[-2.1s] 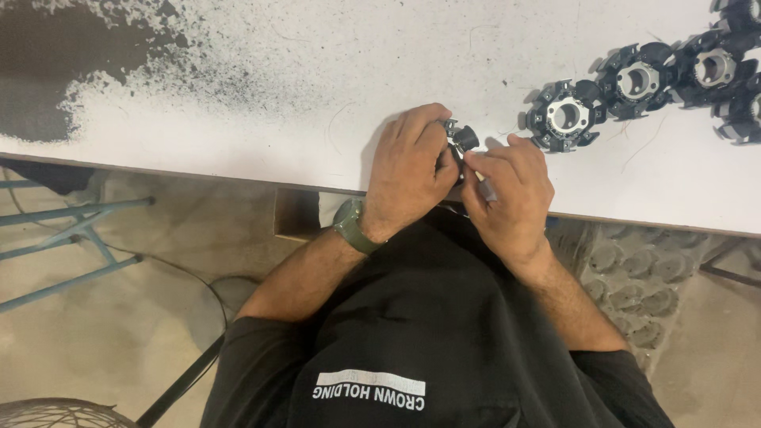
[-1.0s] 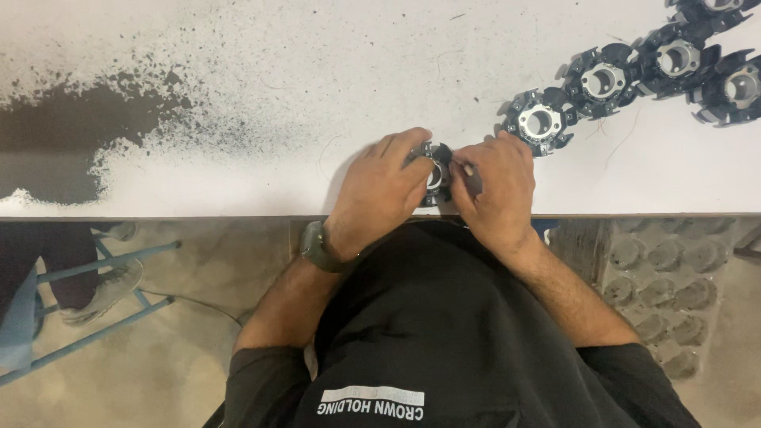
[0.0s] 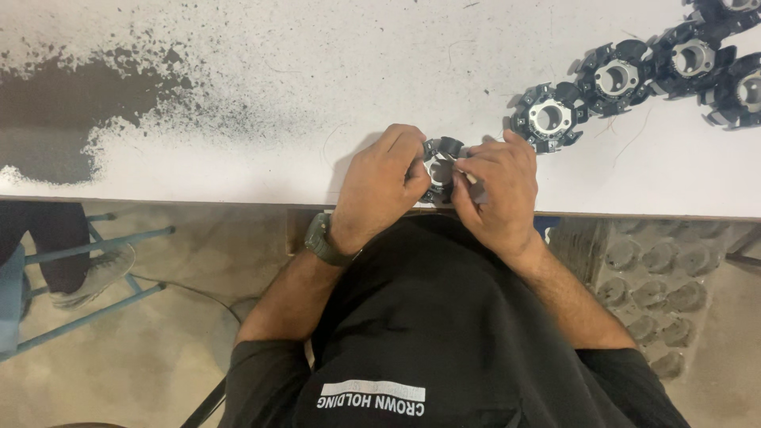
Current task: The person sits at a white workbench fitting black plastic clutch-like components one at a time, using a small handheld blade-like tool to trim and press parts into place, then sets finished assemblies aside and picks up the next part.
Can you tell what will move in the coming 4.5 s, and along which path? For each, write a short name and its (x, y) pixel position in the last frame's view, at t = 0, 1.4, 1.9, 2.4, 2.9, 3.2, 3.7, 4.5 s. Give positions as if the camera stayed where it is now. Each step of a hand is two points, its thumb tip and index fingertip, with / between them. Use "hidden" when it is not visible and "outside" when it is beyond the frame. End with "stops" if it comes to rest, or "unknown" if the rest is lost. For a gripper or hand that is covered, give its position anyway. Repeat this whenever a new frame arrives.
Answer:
small blade with yellow taped grip: (466, 174) (477, 48) stops
black stator ring with metal hub: (435, 170) (458, 148) (441, 150) (555, 91) (593, 73) (688, 67) (634, 47) (593, 27)
black stator ring with metal hub: (548, 117) (548, 117) (544, 112) outside outside outside outside outside
black stator ring with metal hub: (615, 78) (615, 78) (615, 78) (615, 78) (603, 84) (693, 82) (640, 59) (593, 41)
black stator ring with metal hub: (690, 58) (690, 58) (690, 58) (690, 58) (690, 58) (690, 58) (644, 68) (592, 51)
black stator ring with metal hub: (744, 90) (744, 90) (744, 90) (744, 90) (727, 102) (758, 106) outside (723, 100)
black stator ring with metal hub: (728, 10) (728, 10) (728, 10) (728, 10) (728, 10) (728, 10) (728, 10) (700, 100)
left hand: (418, 163)/(420, 148) (364, 104)/(326, 76) (468, 181)/(461, 114) (587, 135)/(600, 39) (602, 114)/(639, 31) (696, 112)/outside (638, 89)/(693, 11) (606, 66)/outside
right hand: (458, 174)/(461, 163) (543, 102)/(571, 86) (516, 141)/(544, 114) (717, 123)/(760, 125) (674, 111)/(727, 99) (713, 101)/outside outside (662, 127)/(710, 103)

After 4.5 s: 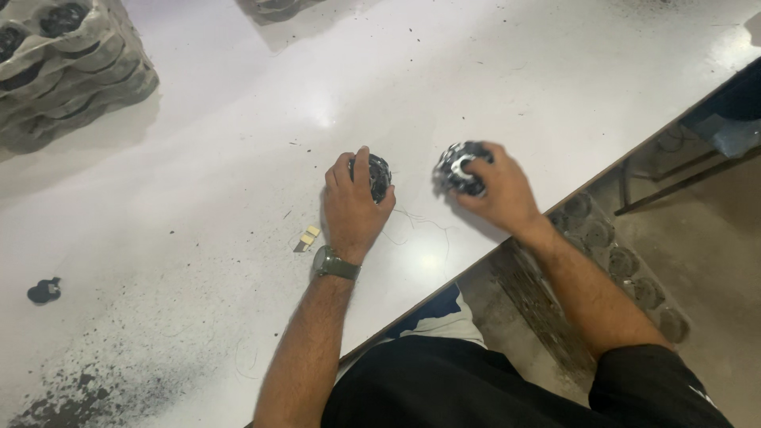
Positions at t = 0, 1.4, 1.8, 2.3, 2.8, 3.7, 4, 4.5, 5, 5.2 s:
small blade with yellow taped grip: (308, 239) (308, 239) (308, 239) (308, 239) (308, 239) (346, 227) (363, 206) (362, 195) (247, 359) (272, 351)
black stator ring with metal hub: (370, 176) (598, 23) hidden hidden hidden hidden hidden hidden hidden hidden
black stator ring with metal hub: (375, 183) (595, 32) hidden hidden hidden hidden hidden hidden hidden hidden
black stator ring with metal hub: (376, 190) (592, 40) hidden hidden hidden hidden hidden hidden hidden hidden
small black coil bobbin: (44, 291) (44, 291) (44, 291) (44, 291) (44, 291) (44, 291) (44, 291) (51, 303) (73, 318) (122, 338)
left hand: (391, 191)/(363, 149) (373, 174)/(363, 164) (415, 195)/(390, 167) (432, 281)/(435, 251) outside outside/(314, 392) outside (97, 286)/(69, 286) (105, 313)/(83, 303) (151, 329)/(135, 317)
right hand: (453, 198)/(462, 172) (499, 120)/(545, 85) (492, 123)/(513, 108) (493, 126)/(501, 117) (368, 209)/(357, 195) (373, 230)/(359, 212) (390, 214)/(381, 200) (392, 204)/(378, 200) (276, 374)/(259, 367) (303, 353)/(295, 355)

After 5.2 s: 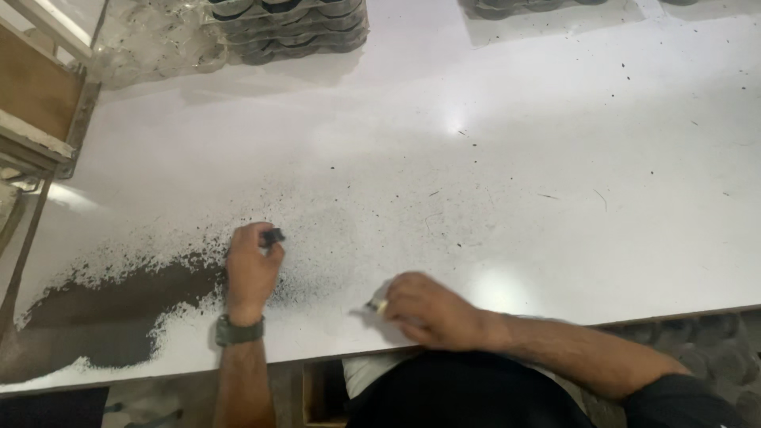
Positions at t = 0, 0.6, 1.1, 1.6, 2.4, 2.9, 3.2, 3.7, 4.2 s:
small blade with yellow taped grip: (376, 307) (471, 263) (455, 279) (462, 301) (463, 325) (464, 326) (461, 325) (455, 318) (458, 281)
small black coil bobbin: (271, 238) (438, 296) stops
left hand: (280, 241)/(274, 226) (436, 310)/(439, 293) (435, 311)/(436, 297) (438, 315)/(434, 304) (445, 320)/(443, 309) (438, 315)/(435, 309) (440, 315)/(437, 311) (438, 315)/(437, 311) (436, 310)/(428, 290)
right hand: (396, 323)/(389, 320) (472, 274)/(477, 266) (448, 311)/(456, 290) (465, 316)/(466, 308) (460, 324)/(462, 317) (462, 327)/(465, 322) (464, 331)/(464, 327) (463, 324)/(460, 322) (454, 320)/(453, 292)

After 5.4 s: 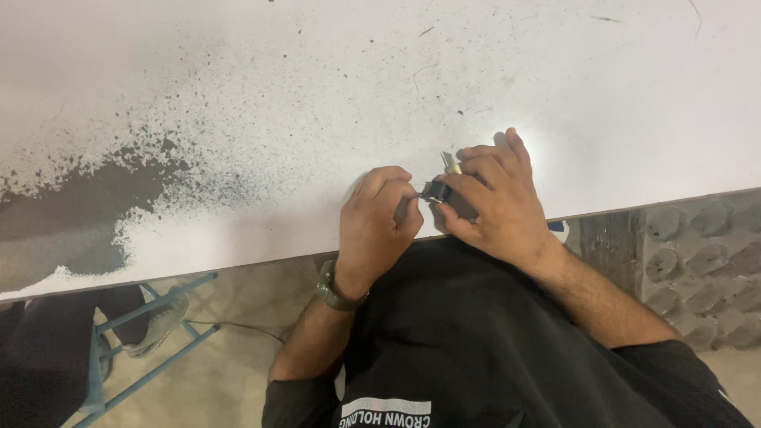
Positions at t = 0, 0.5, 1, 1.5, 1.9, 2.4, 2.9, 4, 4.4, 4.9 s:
small blade with yellow taped grip: (451, 165) (465, 153) (465, 208) (465, 211) (466, 216) (464, 216) (464, 217) (455, 165) stops
small black coil bobbin: (435, 191) (435, 190) (434, 192) (435, 192) (434, 192) (436, 192) (436, 193) (461, 201) (455, 198) (448, 199)
left hand: (412, 200)/(409, 195) (414, 204)/(410, 184) (429, 200)/(424, 189) (429, 202)/(424, 191) (428, 203)/(423, 195) (429, 203)/(426, 197) (428, 203)/(427, 195) (400, 194)/(399, 188) (407, 195)/(407, 187) (412, 200)/(410, 191)
right hand: (441, 209)/(445, 183) (452, 207)/(456, 173) (463, 209)/(469, 199) (467, 213)/(464, 206) (464, 215)/(463, 208) (464, 215)/(462, 210) (466, 215)/(461, 212) (442, 210)/(447, 181) (440, 208)/(450, 174) (439, 214)/(446, 178)

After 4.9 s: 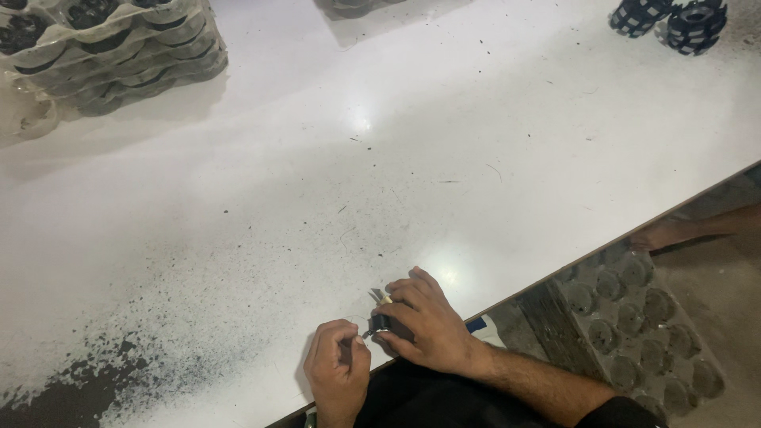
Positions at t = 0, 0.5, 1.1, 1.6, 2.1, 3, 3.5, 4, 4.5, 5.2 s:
small blade with yellow taped grip: (380, 297) (379, 300) (377, 297) (374, 304) (379, 293) (492, 186) (487, 196) (486, 194) (434, 230) (384, 266)
small black coil bobbin: (379, 323) (377, 327) (372, 328) (384, 327) (392, 319) (497, 174) (538, 118) stops
black stator ring with metal hub: hidden hidden outside outside outside outside (132, 343) (267, 325) (328, 342) (354, 334)
left hand: (357, 338)/(354, 330) (357, 337)/(353, 331) (358, 334)/(352, 329) (347, 335)/(344, 329) (341, 322)/(336, 315) (169, 344)/(154, 344) (192, 327)/(92, 316) (325, 311)/(268, 277) (389, 322)/(335, 289) (407, 332)/(363, 299)
right hand: (383, 343)/(379, 310) (382, 342)/(376, 312) (378, 339)/(375, 311) (377, 347)/(373, 321) (378, 336)/(377, 309) (480, 200)/(491, 191) (480, 213)/(486, 199) (478, 218)/(485, 203) (432, 256)/(432, 241) (393, 291)/(385, 273)

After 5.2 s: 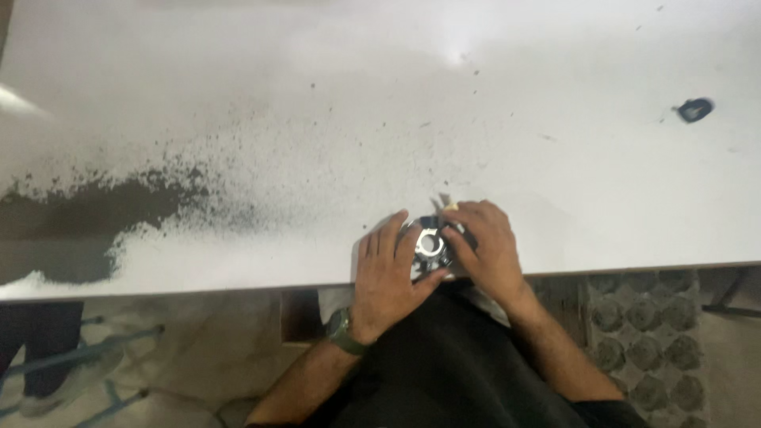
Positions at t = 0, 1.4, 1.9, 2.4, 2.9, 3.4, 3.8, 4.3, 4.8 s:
small blade with yellow taped grip: (448, 204) (440, 219) (440, 227) (456, 234) (447, 257) stops
black stator ring with metal hub: (428, 244) (415, 247) (411, 248) (423, 246) stops
left hand: (446, 273)/(418, 226) (417, 246)/(410, 243) (389, 257)/(377, 236) (426, 259)/(426, 238) (424, 259)/(419, 239) (421, 254)/(418, 241) (427, 256)/(422, 246) (422, 249)/(414, 243) (423, 248)/(417, 241)
right hand: (447, 232)/(447, 212) (434, 241)/(441, 227) (432, 244)/(444, 235) (453, 243)/(462, 228) (442, 262)/(449, 249) (440, 260)/(444, 251) stops

